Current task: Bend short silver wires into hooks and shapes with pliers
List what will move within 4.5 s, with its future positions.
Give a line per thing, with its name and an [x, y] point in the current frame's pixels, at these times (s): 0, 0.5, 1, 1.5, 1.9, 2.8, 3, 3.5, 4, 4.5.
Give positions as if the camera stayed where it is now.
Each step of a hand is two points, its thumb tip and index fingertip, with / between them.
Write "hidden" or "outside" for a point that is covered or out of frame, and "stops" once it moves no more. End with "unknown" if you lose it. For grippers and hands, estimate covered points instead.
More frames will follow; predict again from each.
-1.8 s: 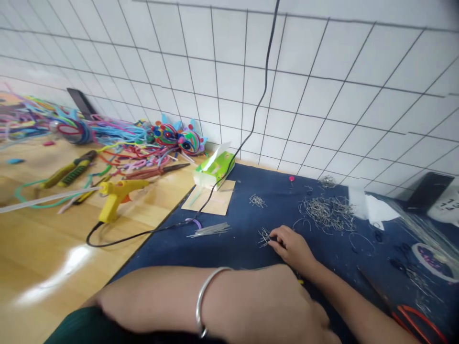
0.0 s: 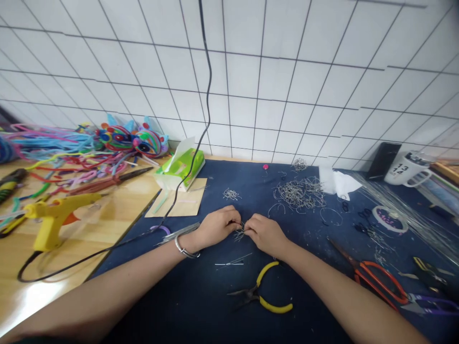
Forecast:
yellow-handled needle-nose pliers: [258, 293] [258, 293] [258, 293] [258, 293] [258, 293] [258, 293] [258, 294] [259, 263] [285, 229] [295, 221]
short silver wire piece: hidden hidden hidden [245, 224] [246, 228] [244, 221] [244, 220] [257, 202] [267, 191] [271, 209]
left hand: [239, 224]/[240, 226] [239, 219]/[241, 220] [244, 228]/[247, 228] [245, 224]/[248, 219] [245, 224]/[247, 227] [242, 217]/[242, 221] [243, 216]/[243, 220] [259, 200]/[259, 203] [269, 187]/[267, 190] [273, 202]/[271, 204]
right hand: [248, 231]/[247, 232] [253, 227]/[250, 230] [252, 227]/[249, 230] [252, 225]/[250, 226] [250, 229]/[250, 233] [268, 306]/[260, 267] [269, 314]/[255, 277] [262, 283]/[267, 265] [284, 236]/[285, 232] [295, 229]/[298, 215]

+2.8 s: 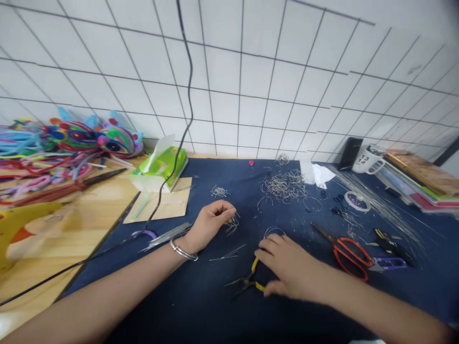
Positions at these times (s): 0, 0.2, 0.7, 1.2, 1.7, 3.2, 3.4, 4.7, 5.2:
yellow-handled needle-nose pliers: [253, 279] [254, 279] [252, 252] [274, 217] [283, 210] [283, 212] stops
short silver wire piece: [236, 214] [236, 212] [248, 194] [257, 183] [262, 200] [262, 205] stops
left hand: [235, 210]/[234, 214] [235, 209]/[235, 213] [250, 192]/[250, 195] [259, 179]/[257, 182] [263, 192]/[261, 195] [263, 199]/[262, 201] stops
right hand: [264, 285]/[255, 253] [266, 292]/[250, 262] [257, 268]/[260, 251] [274, 223]/[274, 220] [283, 216]/[285, 203] stops

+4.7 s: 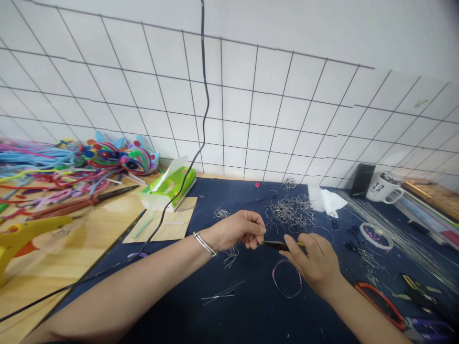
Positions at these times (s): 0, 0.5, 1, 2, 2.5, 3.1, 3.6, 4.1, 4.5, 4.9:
right hand: [289, 252]/[287, 238] [290, 252]/[287, 238] [287, 254]/[286, 240] [284, 260]/[284, 260] [284, 260]/[286, 264] [280, 257]/[279, 244] [281, 256]/[280, 244] [282, 253]/[282, 242] stops

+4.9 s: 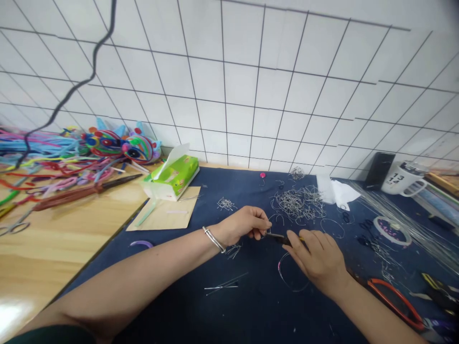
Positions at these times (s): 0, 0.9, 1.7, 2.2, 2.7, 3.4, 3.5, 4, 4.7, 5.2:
yellow-handled needle-nose pliers: [288, 241] [285, 242] [288, 250] [287, 250] [286, 250] [280, 256] stops
left hand: [272, 224]/[269, 226] [273, 225]/[268, 227] [273, 228]/[272, 233] [274, 231]/[274, 236] [271, 234]/[271, 236] [235, 223]/[235, 226] [233, 226]/[235, 226] [237, 232]/[241, 233] [243, 245]/[247, 246] [240, 245]/[251, 250]
right hand: [292, 248]/[290, 234] [291, 251]/[288, 236] [287, 256]/[285, 247] [286, 256]/[289, 262] [283, 256]/[286, 261] [282, 264]/[282, 252] [282, 264]/[282, 253] [281, 265]/[282, 254] stops

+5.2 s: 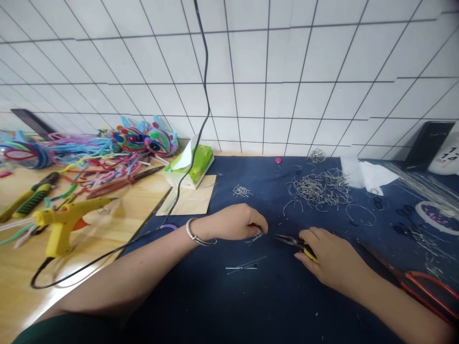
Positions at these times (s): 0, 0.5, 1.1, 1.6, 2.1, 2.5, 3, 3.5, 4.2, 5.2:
short silver wire piece: [261, 233] [259, 233] [264, 232] [271, 230] [271, 233] [270, 233] [270, 233] [275, 235] [271, 230] [274, 234]
left hand: [258, 230]/[269, 236] [256, 230]/[264, 236] [264, 226]/[265, 229] [271, 222]/[271, 227] [271, 225]/[270, 230] [272, 225]/[270, 230] [269, 221]/[270, 229] [262, 229]/[276, 233] [266, 221]/[272, 226] [274, 227]/[273, 231]
right hand: [301, 252]/[303, 243] [300, 252]/[301, 241] [300, 248]/[301, 236] [303, 249]/[304, 234] [303, 249]/[303, 235] [304, 249]/[303, 238] [301, 251]/[300, 238] [301, 253]/[301, 244] [299, 250]/[301, 239] [300, 252]/[300, 237]

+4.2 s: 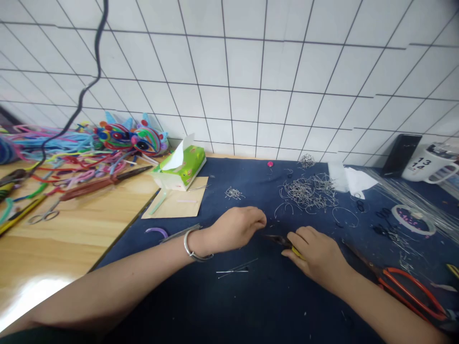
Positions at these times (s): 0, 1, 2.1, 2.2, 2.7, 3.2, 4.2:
yellow-handled needle-nose pliers: [288, 244] [287, 246] [287, 249] [287, 249] [288, 252] [285, 258] [284, 252]
short silver wire piece: [263, 232] [266, 236] [267, 235] [266, 235] [264, 236] [263, 251] hidden
left hand: [258, 223]/[264, 228] [266, 229]/[265, 233] [261, 226]/[265, 232] [260, 226]/[266, 232] [258, 228]/[267, 234] [260, 240]/[266, 249] [234, 211]/[237, 216]
right hand: [289, 251]/[291, 240] [290, 253]/[290, 239] [288, 255]/[287, 241] [288, 256]/[288, 242] [286, 260]/[286, 247] [283, 266]/[283, 256] [285, 260]/[282, 246]

